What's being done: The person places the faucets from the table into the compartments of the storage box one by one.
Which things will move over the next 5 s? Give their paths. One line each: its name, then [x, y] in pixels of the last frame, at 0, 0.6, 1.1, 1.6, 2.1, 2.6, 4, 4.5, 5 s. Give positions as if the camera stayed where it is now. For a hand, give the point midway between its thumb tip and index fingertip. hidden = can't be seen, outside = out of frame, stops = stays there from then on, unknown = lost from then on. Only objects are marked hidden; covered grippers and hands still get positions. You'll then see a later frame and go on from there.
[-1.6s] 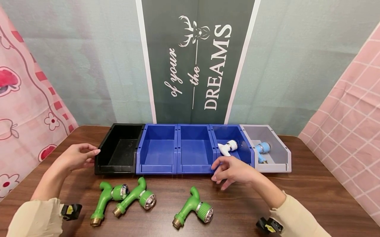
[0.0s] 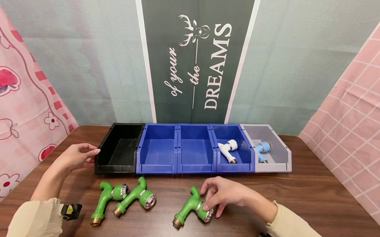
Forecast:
green faucet with chrome-capped knob: [193, 205] [193, 205] [195, 204] [199, 202] [201, 197] [201, 195] [203, 184] [203, 176] [201, 171]
right hand: [207, 205] [206, 208] [209, 204] [212, 197] [214, 190] [214, 187] [218, 175] [218, 167] [217, 161]

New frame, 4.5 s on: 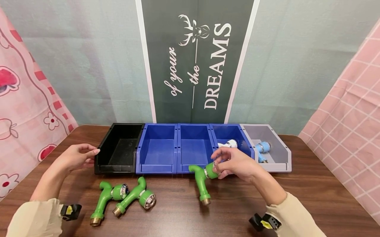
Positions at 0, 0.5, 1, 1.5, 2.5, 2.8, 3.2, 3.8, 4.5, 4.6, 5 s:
green faucet with chrome-capped knob: [202, 176] [201, 171] [200, 164] [199, 160] [196, 150] [194, 148] [193, 147] [192, 143] [190, 144] stops
right hand: [217, 167] [217, 161] [215, 155] [214, 150] [209, 139] [208, 138] [206, 136] [204, 133] [202, 134] [201, 135] [199, 138]

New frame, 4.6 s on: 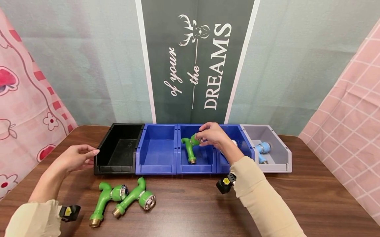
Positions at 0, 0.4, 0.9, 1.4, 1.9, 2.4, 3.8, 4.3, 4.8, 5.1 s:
right hand: [201, 135] [199, 139] [200, 139] [202, 138] [204, 137] [205, 137] [225, 135] [229, 133] [247, 133] [260, 134]

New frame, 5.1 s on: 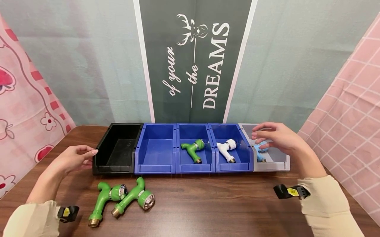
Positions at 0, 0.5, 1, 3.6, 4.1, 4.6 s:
left hand: [97, 155] [97, 156] [97, 156] [94, 154] [93, 159] [95, 173]
right hand: [259, 133] [284, 138] [294, 144] unknown

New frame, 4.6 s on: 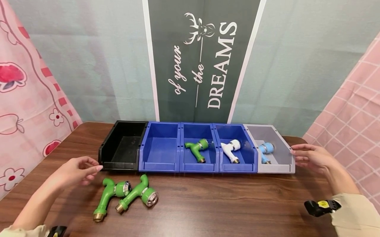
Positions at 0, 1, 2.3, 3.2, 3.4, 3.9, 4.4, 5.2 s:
green faucet with chrome-capped knob: [110, 192] [110, 192] [110, 192] [110, 179] [114, 174] [125, 164] [136, 156] [149, 148]
left hand: [100, 169] [107, 192] [108, 194] [108, 181] [111, 176] [123, 167] [134, 159] [148, 149]

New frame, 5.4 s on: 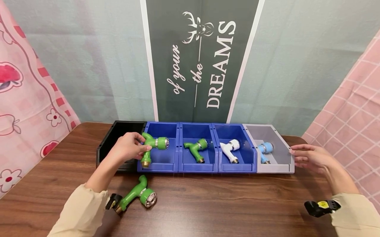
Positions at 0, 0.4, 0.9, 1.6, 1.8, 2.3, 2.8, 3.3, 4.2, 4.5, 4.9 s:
green faucet with chrome-capped knob: [151, 144] [154, 142] [157, 141] [159, 141] [160, 142] stops
left hand: [149, 146] [153, 143] [155, 142] [159, 144] [159, 144] [160, 146] [158, 144] [157, 143] [151, 149] [148, 152] [144, 158]

